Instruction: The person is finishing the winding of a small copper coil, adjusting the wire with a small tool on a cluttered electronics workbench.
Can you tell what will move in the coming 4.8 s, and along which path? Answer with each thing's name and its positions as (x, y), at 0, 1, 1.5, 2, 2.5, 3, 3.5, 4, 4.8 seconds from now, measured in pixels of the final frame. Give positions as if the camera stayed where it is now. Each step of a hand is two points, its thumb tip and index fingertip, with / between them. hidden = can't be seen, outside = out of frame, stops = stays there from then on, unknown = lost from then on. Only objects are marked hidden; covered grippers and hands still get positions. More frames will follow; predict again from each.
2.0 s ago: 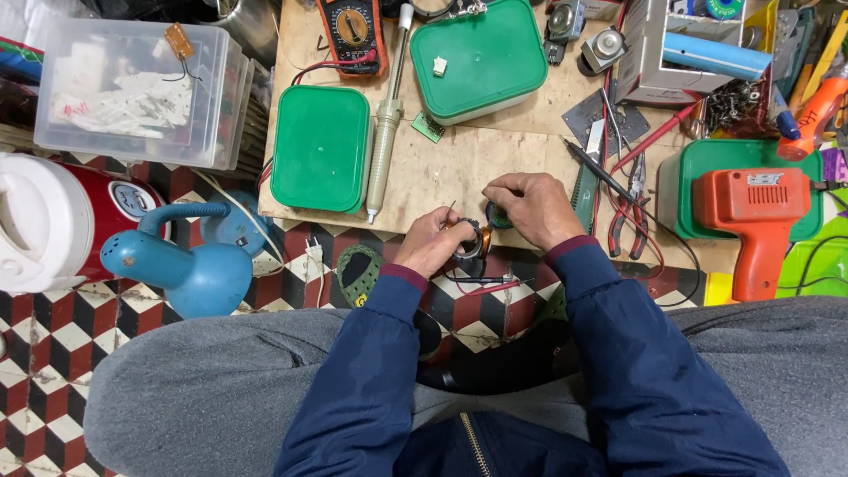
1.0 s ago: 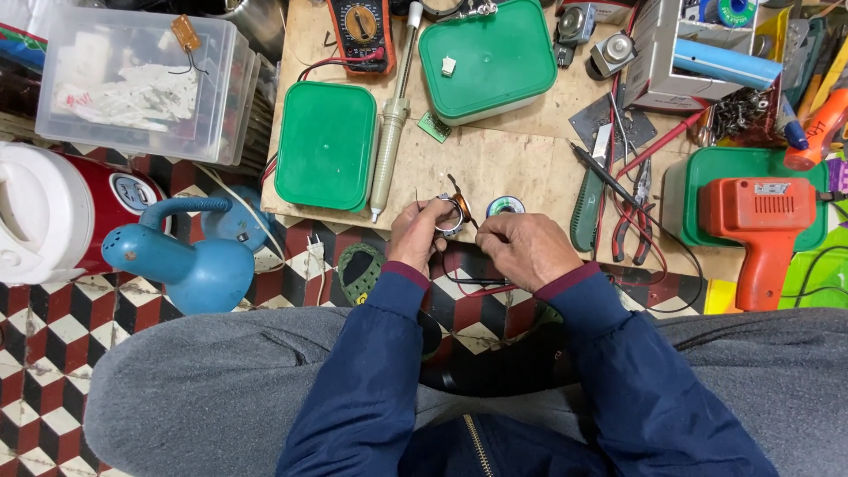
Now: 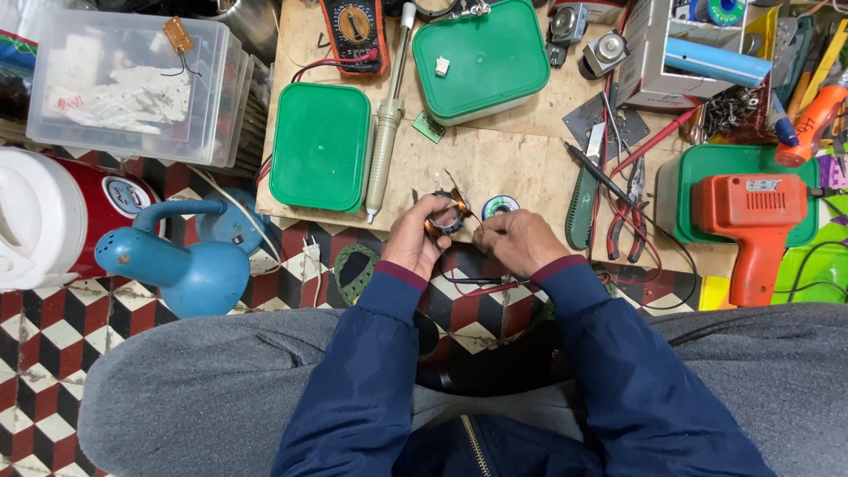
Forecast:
black bobbin with copper coil: (447, 215) (479, 225) (468, 213) (460, 204) (458, 200) (452, 204) (451, 202) (453, 206) (471, 227)
left hand: (447, 199)/(444, 199) (469, 241)/(480, 217) (464, 228)/(468, 213) (458, 222)/(459, 211) (457, 218)/(454, 205) (456, 217)/(449, 197) (462, 204)/(449, 192) (455, 199)/(449, 194) (471, 216)/(471, 210)
right hand: (485, 239)/(474, 247) (507, 188)/(499, 192) (504, 206)/(500, 217) (503, 219)/(499, 237) (500, 226)/(494, 238) (499, 229)/(492, 236) (495, 232)/(491, 238) (494, 233)/(487, 238) (495, 190)/(487, 189)

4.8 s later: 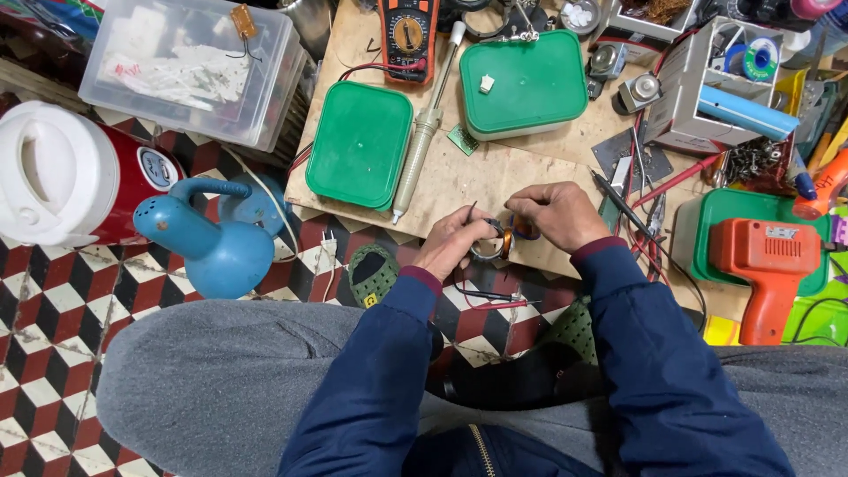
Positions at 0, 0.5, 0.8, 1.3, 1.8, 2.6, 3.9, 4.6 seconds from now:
black bobbin with copper coil: (490, 241) (486, 244) (486, 239) (478, 230) (473, 230) (477, 223) (496, 251) (492, 248)
left hand: (492, 230)/(492, 225) (490, 232)/(486, 227) (491, 239)/(485, 228) (481, 232)/(478, 219) (473, 217)/(469, 215) (488, 212)/(473, 208) (510, 236)/(505, 238) (501, 240)/(502, 230)
right hand: (517, 208)/(509, 206) (521, 201)/(514, 198) (523, 198)/(518, 196) (515, 216)/(511, 218) (509, 249)/(507, 253) (510, 254)/(507, 258) (521, 216)/(513, 213) (540, 233)/(538, 203)

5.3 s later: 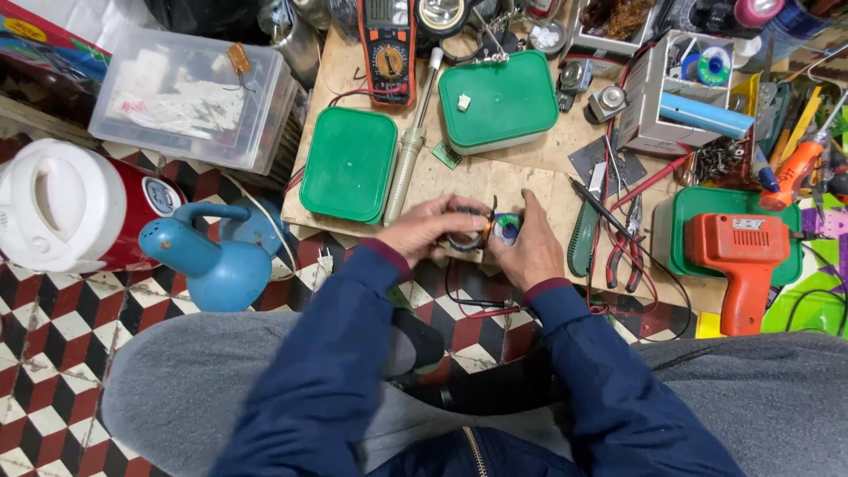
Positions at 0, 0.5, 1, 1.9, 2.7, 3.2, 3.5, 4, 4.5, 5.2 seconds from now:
black bobbin with copper coil: (468, 229) (431, 214) (412, 252) (351, 217) (328, 219) (318, 218) (313, 231) (304, 256) (311, 280) (335, 261)
blue spool of copper wire: (506, 229) (556, 161) (590, 109) (544, 126) (542, 136) (548, 119) (559, 108) (587, 88) (609, 87) (618, 88)
left hand: (486, 223)/(483, 211) (442, 238)/(457, 214) (410, 287)/(413, 262) (347, 245)/(352, 230) (325, 239)/(327, 222) (326, 239)/(321, 223) (322, 249)/(317, 231) (312, 276)/(310, 259) (319, 301)/(314, 284) (344, 291)/(337, 267)
right hand: (493, 236)/(526, 190) (535, 189)/(589, 122) (557, 146)/(607, 87) (550, 154)/(531, 112) (524, 164)/(559, 113) (537, 150)/(566, 108) (545, 140)/(580, 105) (563, 125)/(606, 88) (594, 106)/(621, 88) (654, 50)/(579, 92)

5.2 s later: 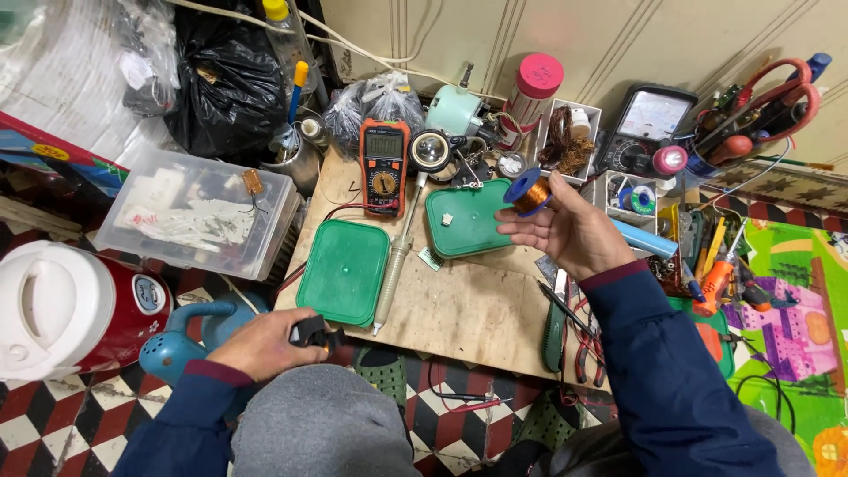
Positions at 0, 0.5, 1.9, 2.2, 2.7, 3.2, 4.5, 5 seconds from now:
black bobbin with copper coil: (315, 334) (310, 264) (318, 246) (312, 263) (329, 261) (330, 242) (373, 236) (368, 242)
blue spool of copper wire: (530, 193) (530, 274) (504, 196) (528, 181) (522, 180) (454, 272) (419, 284) (445, 224)
left hand: (323, 362)/(317, 340) (315, 285)/(308, 261) (340, 227)/(346, 208) (332, 269)/(340, 236) (334, 254)/(340, 234) (331, 255)/(331, 221) (380, 242)/(377, 205) (366, 262)/(369, 216)
right hand: (559, 168)/(516, 193) (552, 245)/(506, 270) (533, 188)/(503, 199) (568, 169)/(515, 186) (573, 171)/(506, 177) (481, 252)/(455, 249) (418, 306)/(412, 258) (434, 233)/(462, 214)

